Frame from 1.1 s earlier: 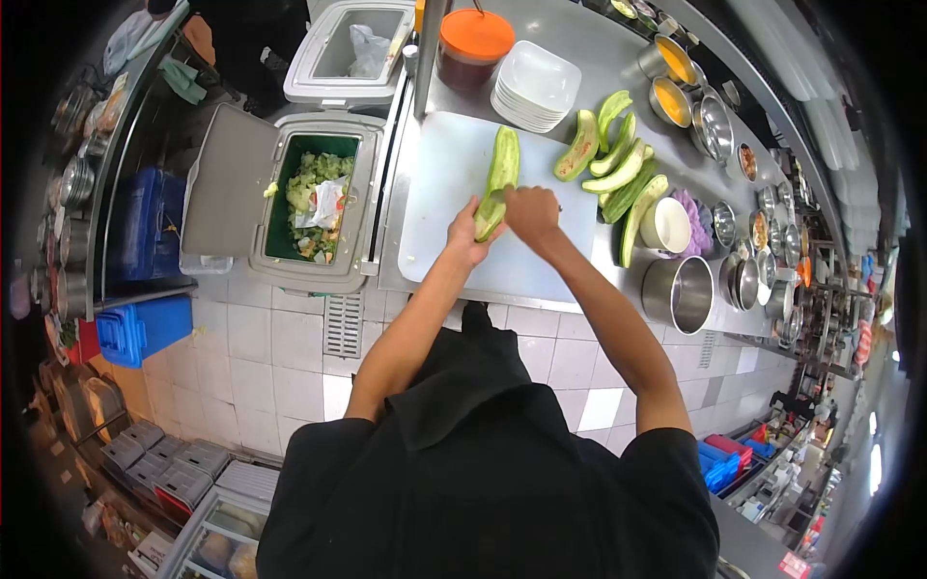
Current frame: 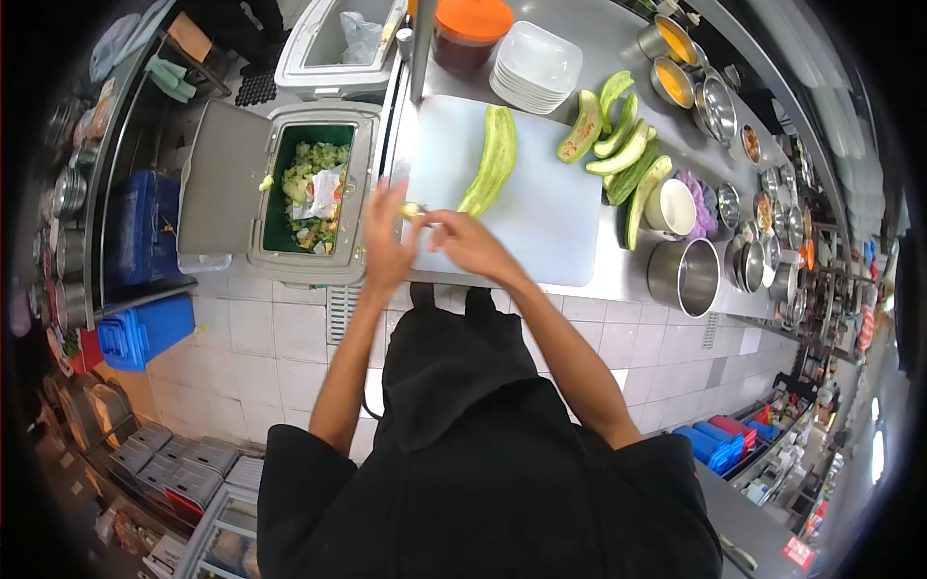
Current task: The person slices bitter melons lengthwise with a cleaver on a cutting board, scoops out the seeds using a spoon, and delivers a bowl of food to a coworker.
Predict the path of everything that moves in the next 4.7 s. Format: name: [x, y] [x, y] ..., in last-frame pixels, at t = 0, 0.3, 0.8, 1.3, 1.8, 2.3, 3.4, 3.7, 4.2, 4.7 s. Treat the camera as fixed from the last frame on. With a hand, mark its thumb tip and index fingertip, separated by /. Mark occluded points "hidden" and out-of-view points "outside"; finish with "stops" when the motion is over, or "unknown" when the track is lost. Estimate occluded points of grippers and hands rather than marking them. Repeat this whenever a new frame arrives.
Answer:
metal spoon: [423, 216] [428, 222] [582, 246] [615, 255] [614, 215] [571, 197] [474, 151] [475, 166] [474, 205] [481, 197]
pale green hollowed melon half: [495, 164] [495, 164] [558, 184] [593, 91] stops
green melon half with reddish seeds: [584, 129] [584, 129] [584, 129] [590, 109] [520, 194] [497, 201] [464, 171] [462, 167] [464, 161] [469, 156]
left hand: [418, 208]/[400, 178] [318, 179]/[290, 166] [550, 212]/[541, 177] [620, 134]/[594, 98] [499, 165]/[513, 132] [499, 255]/[468, 242] [430, 174]/[456, 178] [447, 175]/[466, 176] [447, 175]/[462, 175] [454, 171]/[471, 170]
right hand: [439, 229]/[429, 225] [446, 243]/[437, 229] [580, 263]/[579, 249] [615, 269]/[615, 258] [614, 228]/[614, 217] [574, 205]/[573, 199] [492, 151]/[479, 145] [493, 173]/[484, 166] [489, 212]/[487, 207] [494, 192]/[491, 188]

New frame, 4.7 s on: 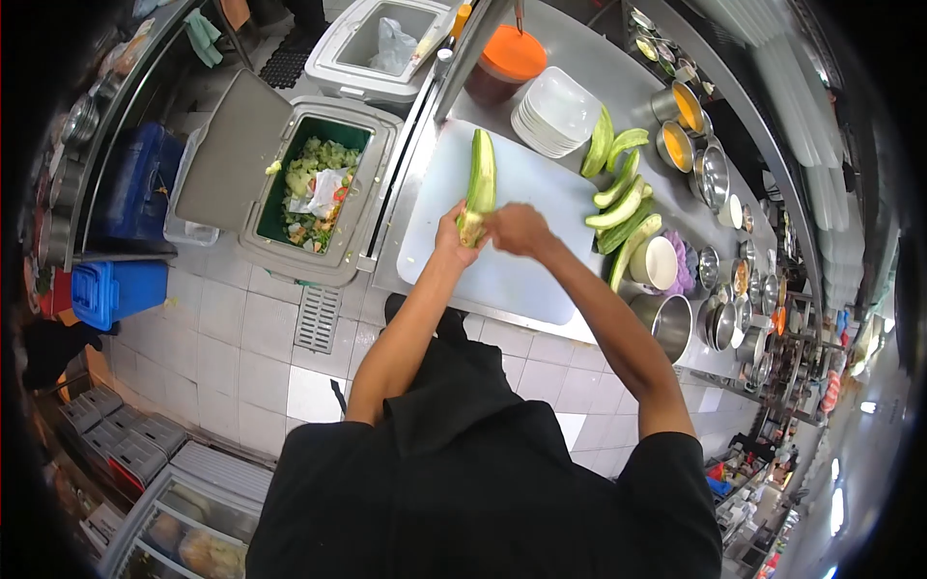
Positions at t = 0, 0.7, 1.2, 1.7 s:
metal spoon: [484, 224] [475, 243] [456, 136] [482, 198]
green melon half with reddish seeds: [479, 184] [489, 180] [450, 181] [450, 181]
yellowish clump of seeds and pulp: [471, 223] [461, 237] [384, 281] [326, 317]
left hand: [463, 195]/[478, 198] [461, 186]/[481, 190] [380, 189]/[387, 191] [315, 362]/[310, 363]
right hand: [498, 222]/[495, 218] [477, 247]/[475, 248] [461, 148]/[464, 138] [467, 216]/[479, 198]

